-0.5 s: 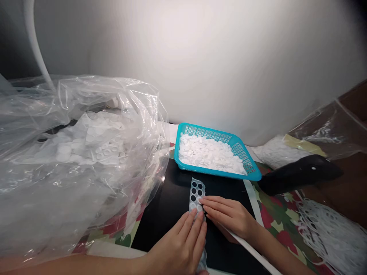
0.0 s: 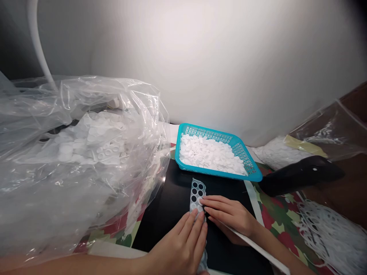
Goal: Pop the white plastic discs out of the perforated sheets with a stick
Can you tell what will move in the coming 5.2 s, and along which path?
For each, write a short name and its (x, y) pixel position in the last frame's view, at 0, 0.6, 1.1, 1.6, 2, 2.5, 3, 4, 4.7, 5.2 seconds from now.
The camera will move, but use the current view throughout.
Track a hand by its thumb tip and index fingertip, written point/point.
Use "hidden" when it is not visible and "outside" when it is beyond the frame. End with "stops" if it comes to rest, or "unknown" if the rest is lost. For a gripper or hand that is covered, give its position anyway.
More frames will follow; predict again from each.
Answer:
translucent perforated plastic sheet: (197, 206) (198, 206) (198, 215) (199, 214) (198, 208) (196, 210) stops
long white stick: (254, 245) (244, 241) (253, 245) (254, 246) (255, 254) (255, 252) (246, 255) (244, 247) (243, 237) (242, 249)
small white plastic disc: (200, 201) (207, 187) (210, 196) hidden hidden hidden hidden hidden hidden hidden
right hand: (212, 216)/(203, 212) (215, 203)/(206, 195) (223, 212)/(217, 204) (220, 218)/(211, 212) (213, 224)/(204, 220) (212, 225)/(203, 221) (214, 217)/(202, 209) (207, 224)/(196, 215) (208, 222)/(198, 218) (205, 220)/(193, 213)

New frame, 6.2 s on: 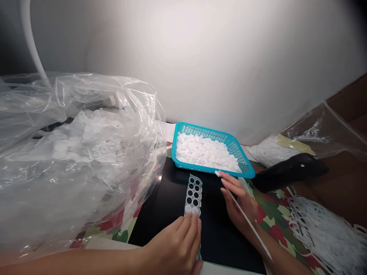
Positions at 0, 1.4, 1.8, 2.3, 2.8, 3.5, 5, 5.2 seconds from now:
long white stick: (246, 217) (234, 220) (235, 223) (236, 240) (243, 218) (247, 240) (246, 236) (241, 244)
left hand: (204, 258)/(202, 225) (207, 267)/(205, 226) (205, 256)/(204, 228) (206, 258)/(204, 227) (205, 258)/(204, 228) (205, 258)/(204, 227) stops
right hand: (222, 189)/(220, 181) (204, 206)/(198, 201) (204, 215)/(195, 210) (203, 210)/(192, 204) (215, 192)/(209, 187) (210, 218)/(200, 215) (213, 206)/(203, 199) (208, 222)/(196, 215)

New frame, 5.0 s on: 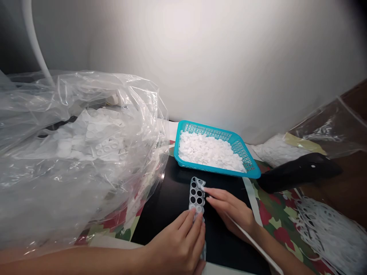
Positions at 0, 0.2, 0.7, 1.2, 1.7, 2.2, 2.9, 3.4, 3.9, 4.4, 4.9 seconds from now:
long white stick: (251, 238) (246, 246) (242, 243) (242, 242) (240, 244) (241, 232) (241, 245) (244, 239) (253, 240) (247, 238) (244, 245)
left hand: (207, 256)/(206, 224) (208, 255)/(206, 230) (205, 254)/(207, 235) (204, 253)/(206, 236) (201, 255)/(206, 239) (203, 256)/(207, 239) (202, 255)/(206, 239) (202, 254)/(206, 238) (204, 243)/(205, 222) (201, 243)/(204, 222) (199, 244)/(205, 223)
right hand: (216, 206)/(206, 199) (211, 222)/(199, 215) (206, 225)/(198, 218) (204, 227)/(197, 220) (203, 222)/(194, 217) (205, 223)/(198, 219) (204, 223)/(193, 217) (214, 205)/(207, 195) (216, 213)/(208, 204) (209, 217)/(200, 212) (208, 217)/(196, 207)

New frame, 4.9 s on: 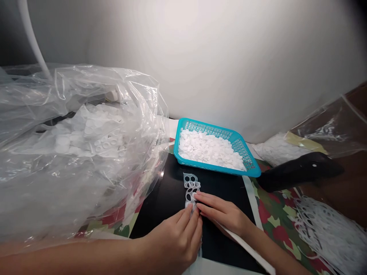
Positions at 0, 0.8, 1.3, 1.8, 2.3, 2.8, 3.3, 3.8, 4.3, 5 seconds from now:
translucent perforated plastic sheet: (192, 201) (191, 201) (191, 200) (191, 202) (193, 206) (191, 206) (191, 205) (195, 211) (194, 209) (193, 208)
long white stick: (243, 243) (251, 231) (251, 211) (246, 229) (254, 225) (237, 232) (238, 249) (254, 242) (240, 251) (246, 246)
small white plastic disc: (194, 196) (210, 178) hidden hidden hidden hidden hidden hidden hidden hidden
left hand: (198, 241)/(204, 221) (199, 242)/(203, 222) (199, 242)/(203, 222) (201, 239)/(199, 228) (197, 241)/(203, 228) stops
right hand: (207, 214)/(195, 205) (219, 195)/(215, 187) (228, 182)/(225, 175) (210, 217)/(203, 210) (219, 197)/(213, 192) (204, 221)/(194, 216) (201, 221)/(191, 214) (214, 207)/(207, 200) (213, 228)/(203, 220) (209, 225)/(199, 218)

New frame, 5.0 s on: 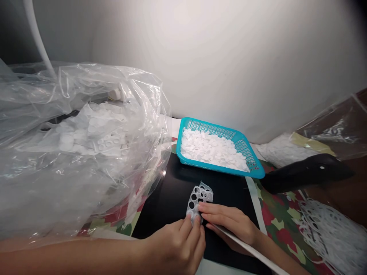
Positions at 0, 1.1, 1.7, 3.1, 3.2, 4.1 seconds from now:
translucent perforated plastic sheet: (195, 208) (195, 208) (195, 209) (195, 208) (196, 208) (194, 239)
long white stick: (249, 248) (253, 239) (253, 244) (245, 258) (246, 249) (264, 261)
left hand: (198, 244)/(205, 230) (199, 245)/(204, 230) (199, 244)/(204, 230) (200, 244)/(205, 230) (199, 243)/(204, 229) (197, 219)/(200, 196)
right hand: (212, 226)/(201, 219) (213, 226)/(204, 215) (212, 225)/(203, 216) (213, 218)/(202, 206) (214, 212)/(205, 202) (218, 218)/(210, 212)

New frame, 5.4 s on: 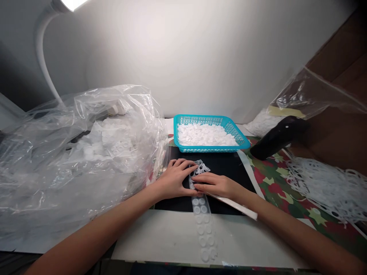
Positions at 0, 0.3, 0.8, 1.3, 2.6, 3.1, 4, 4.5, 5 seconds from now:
translucent perforated plastic sheet: (201, 209) (201, 208) (202, 207) (202, 203) (202, 199) (205, 200) (205, 201) (206, 202) (207, 204)
long white stick: (232, 203) (229, 206) (227, 200) (227, 199) (240, 171) (234, 196) (231, 202) (239, 181) (255, 164)
small white plastic disc: hidden hidden hidden hidden hidden hidden (195, 173) (211, 151) hidden
left hand: (202, 196)/(201, 169) (202, 197)/(201, 167) (202, 196)/(199, 165) (197, 189)/(193, 187) (194, 189)/(192, 186) (205, 205)/(208, 196) (204, 205)/(209, 197) stops
right hand: (202, 192)/(194, 188) (203, 187)/(193, 180) (203, 181)/(195, 175) (201, 187)/(194, 184) (214, 160)/(206, 155) (208, 185)/(199, 181) (206, 184)/(196, 179) (217, 163)/(209, 156) (234, 149)/(231, 145)

